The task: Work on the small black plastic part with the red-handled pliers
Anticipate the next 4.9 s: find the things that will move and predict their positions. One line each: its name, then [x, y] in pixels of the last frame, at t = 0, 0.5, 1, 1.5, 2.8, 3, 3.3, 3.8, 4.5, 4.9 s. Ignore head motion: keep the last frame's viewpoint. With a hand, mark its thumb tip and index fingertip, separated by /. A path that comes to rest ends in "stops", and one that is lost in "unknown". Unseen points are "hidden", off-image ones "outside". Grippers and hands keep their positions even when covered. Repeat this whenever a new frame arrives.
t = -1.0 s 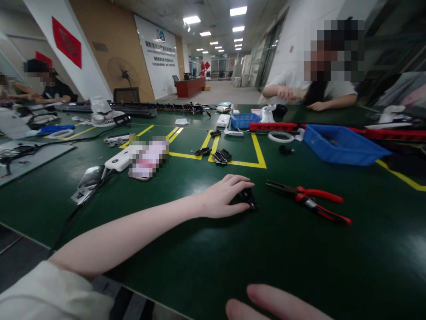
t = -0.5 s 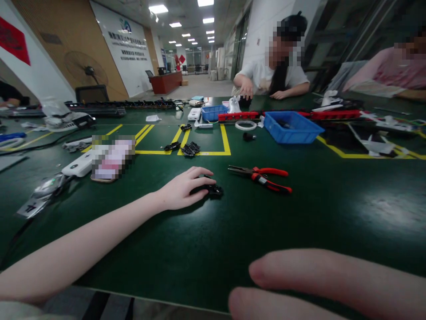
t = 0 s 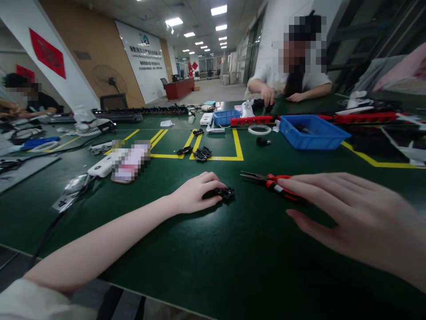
red-handled pliers: [273, 182] [269, 182] [248, 176] [254, 173] [253, 184] [251, 184] stops
small black plastic part: [224, 194] [218, 197] [216, 190] [217, 190] [211, 191] stops
left hand: [220, 199]/[228, 189] [217, 202]/[224, 193] [217, 194]/[223, 187] [216, 195]/[216, 193] [214, 199]/[222, 190] [216, 200]/[222, 188] [215, 201]/[220, 189] [214, 198]/[221, 188] [214, 197]/[223, 188] [217, 202]/[218, 190]
right hand: [303, 255]/[294, 223] [273, 190]/[279, 177] [254, 185]/[259, 173] [258, 183]/[263, 168] [261, 189]/[255, 173] [260, 191]/[254, 175] stops

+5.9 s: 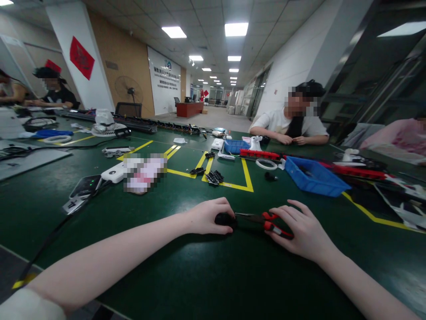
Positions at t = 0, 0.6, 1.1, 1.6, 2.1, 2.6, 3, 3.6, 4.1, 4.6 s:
red-handled pliers: [266, 221] [270, 226] [272, 228] [273, 233] [272, 230] [272, 232] [271, 231] [272, 230] [277, 229] [286, 228]
small black plastic part: [226, 220] [230, 224] [230, 224] [229, 227] [230, 226] [229, 226] [230, 228] [230, 228] [231, 229] [253, 227]
left hand: [231, 233]/[236, 220] [235, 237]/[238, 223] [236, 237]/[241, 225] [235, 241]/[241, 228] [236, 240]/[240, 228] [234, 238]/[239, 228] [234, 239]/[241, 228] [235, 239]/[244, 230] [237, 240]/[239, 230] [261, 236]/[262, 227]
right hand: [270, 230]/[269, 213] [275, 235]/[271, 216] [280, 238]/[275, 221] [281, 242]/[276, 225] [279, 240]/[273, 220] [278, 241]/[275, 222] [278, 243]/[276, 227] [279, 239]/[275, 218] [280, 236]/[278, 213] [286, 228]/[283, 221]

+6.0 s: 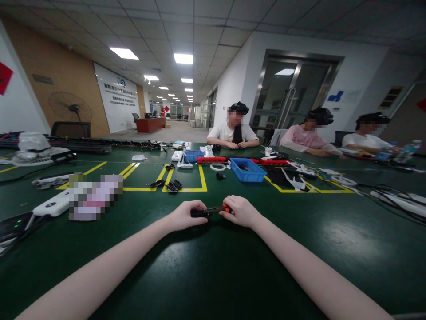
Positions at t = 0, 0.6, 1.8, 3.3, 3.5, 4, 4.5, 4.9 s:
small black plastic part: [200, 213] [201, 215] [201, 218] [206, 226] [207, 224] [206, 225] [206, 224] [206, 221]
left hand: [207, 222]/[208, 214] [207, 223]/[208, 216] [207, 228]/[208, 218] [215, 235]/[214, 224] [214, 232]/[211, 222] [214, 234]/[209, 224] [213, 232]/[210, 222] [214, 229]/[212, 218]
right hand: [220, 212]/[226, 209] [222, 214]/[227, 209] [221, 215]/[226, 210] [232, 205]/[222, 199] [229, 206]/[219, 197] [222, 209]/[225, 206] stops

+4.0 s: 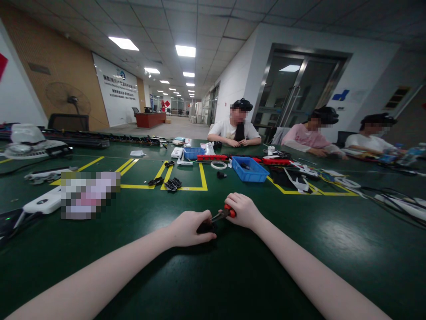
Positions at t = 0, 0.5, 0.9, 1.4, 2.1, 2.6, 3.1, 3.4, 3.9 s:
small black plastic part: [206, 228] [206, 226] [206, 224] [207, 224] [204, 218] stops
left hand: [214, 238]/[209, 227] [214, 236]/[211, 225] [214, 233]/[212, 220] [215, 231]/[218, 224] [213, 225]/[216, 208] [210, 224]/[211, 213] [211, 226]/[209, 218] [210, 225]/[209, 216] [210, 223]/[209, 214]

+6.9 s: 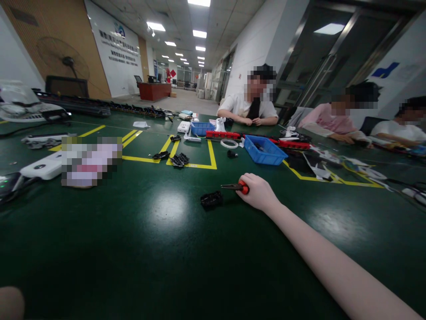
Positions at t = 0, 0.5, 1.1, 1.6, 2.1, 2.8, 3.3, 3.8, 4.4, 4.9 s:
red-handled pliers: [241, 187] [240, 187] [241, 190] [238, 190] [235, 192] [236, 190] [235, 189] [234, 191] [235, 190] [235, 194]
right hand: [238, 189]/[242, 188] [238, 189]/[241, 188] [232, 195]/[240, 189] [232, 191]/[238, 188] [230, 193]/[237, 191] [231, 189]/[238, 190] [231, 187]/[237, 188] [230, 189]/[236, 190] [230, 189]/[237, 191] [228, 197]/[236, 193]

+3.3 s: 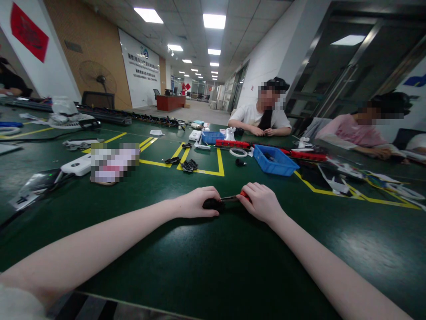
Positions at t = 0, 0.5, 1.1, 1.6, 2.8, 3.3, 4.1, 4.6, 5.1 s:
right hand: [237, 194]/[243, 196] [236, 196]/[242, 198] [236, 196]/[243, 199] [233, 204]/[242, 200] [240, 204]/[243, 203] stops

